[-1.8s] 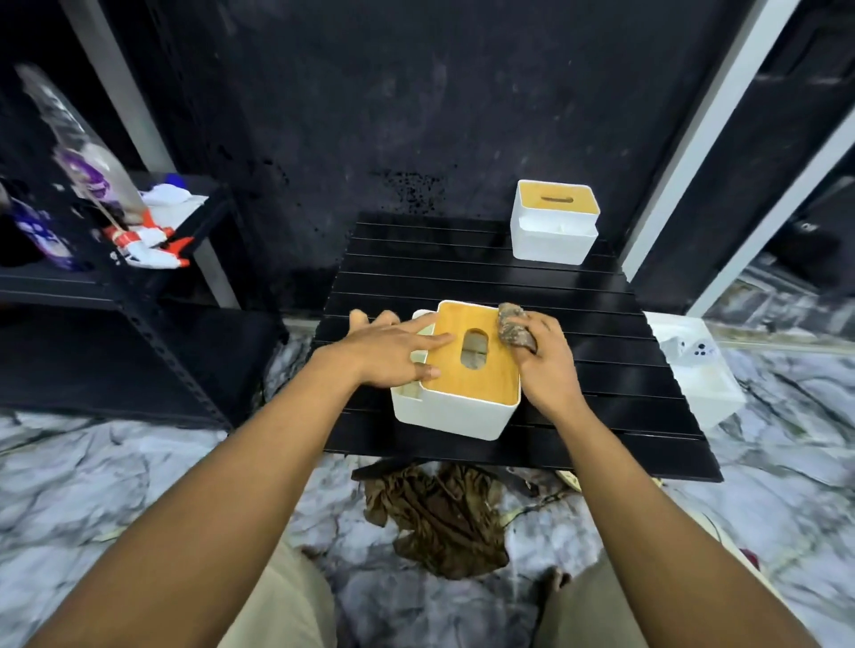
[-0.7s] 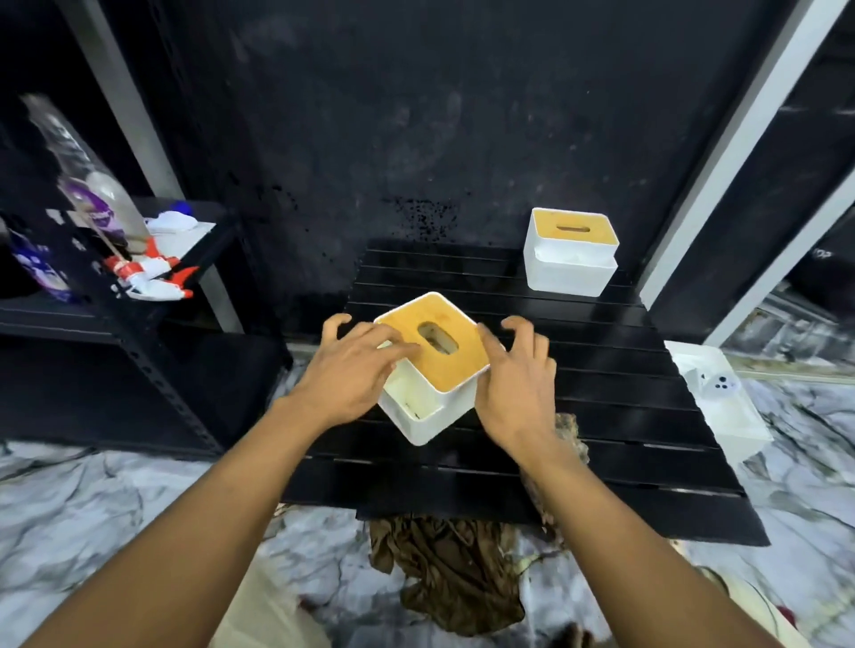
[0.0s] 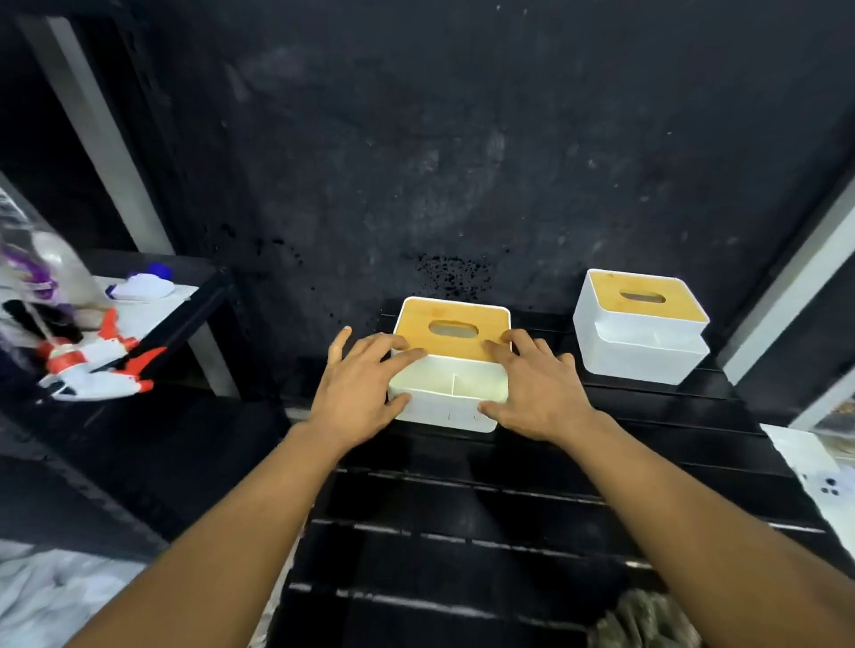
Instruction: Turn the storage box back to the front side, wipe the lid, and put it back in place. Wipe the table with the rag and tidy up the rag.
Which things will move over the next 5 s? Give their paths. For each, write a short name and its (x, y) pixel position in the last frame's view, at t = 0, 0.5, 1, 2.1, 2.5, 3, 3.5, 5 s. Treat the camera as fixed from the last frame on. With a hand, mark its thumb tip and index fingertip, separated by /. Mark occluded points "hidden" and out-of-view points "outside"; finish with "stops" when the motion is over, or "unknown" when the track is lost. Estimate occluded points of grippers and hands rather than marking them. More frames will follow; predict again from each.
white storage box with wooden lid: (450, 362) (450, 306) stops
brown striped knitted rag: (644, 624) (644, 624) (644, 624) (523, 572) (355, 599) (474, 474) (561, 383) outside
left hand: (405, 399)/(418, 352) (419, 326)/(428, 288) (469, 428)/(461, 365) (373, 577)/(368, 514) (319, 569)/(328, 504) (372, 578)/(361, 508) (384, 568)/(363, 505) (624, 614)/(619, 541)
right hand: (476, 403)/(485, 339) (476, 330)/(481, 281) (494, 402)/(505, 370) (524, 612)/(529, 560) (356, 620)/(359, 541) (581, 462)/(609, 451) (551, 396)/(557, 389) outside/(771, 607)

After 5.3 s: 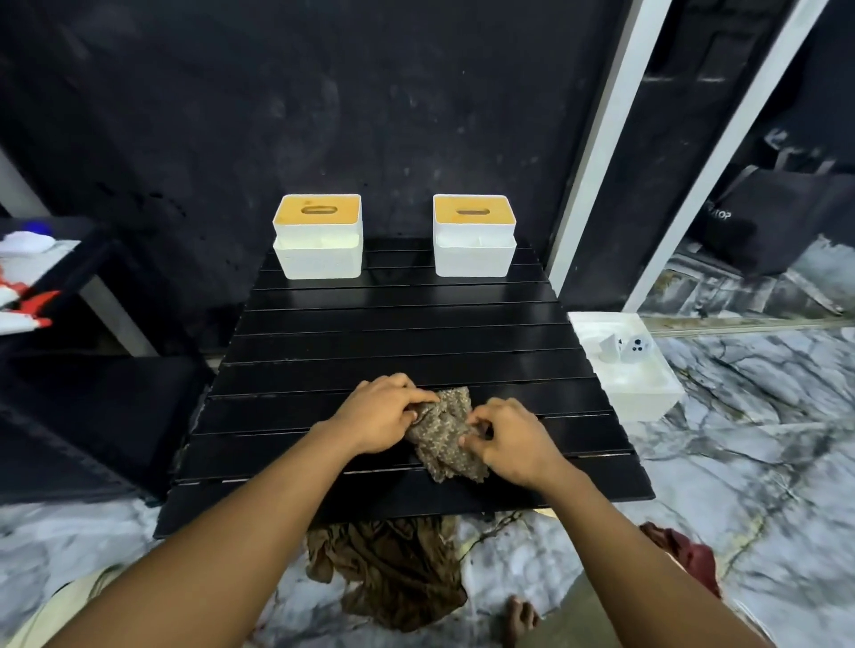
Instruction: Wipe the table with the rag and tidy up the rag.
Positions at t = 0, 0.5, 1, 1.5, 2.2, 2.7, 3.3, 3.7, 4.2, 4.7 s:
brown striped knitted rag: (446, 433) (452, 409) (473, 395) (504, 383) (476, 430) (423, 432) (428, 428) (425, 432) (424, 422) (540, 309)
left hand: (416, 410)/(440, 393) (438, 365)/(440, 387) (455, 381)/(450, 369) (438, 332)/(442, 325) (505, 469)/(506, 438) (371, 424)/(375, 405) (415, 464)/(421, 442) (394, 421)/(389, 422) (385, 448)/(387, 445) (509, 283)/(511, 283)
right hand: (459, 438)/(462, 425) (453, 428)/(464, 374) (516, 370)/(523, 373) (600, 361)/(585, 362) (569, 453)/(580, 465) (462, 402)/(448, 376) (453, 476)/(459, 452) (460, 465)/(460, 449) (478, 469)/(481, 469) (599, 294)/(589, 295)

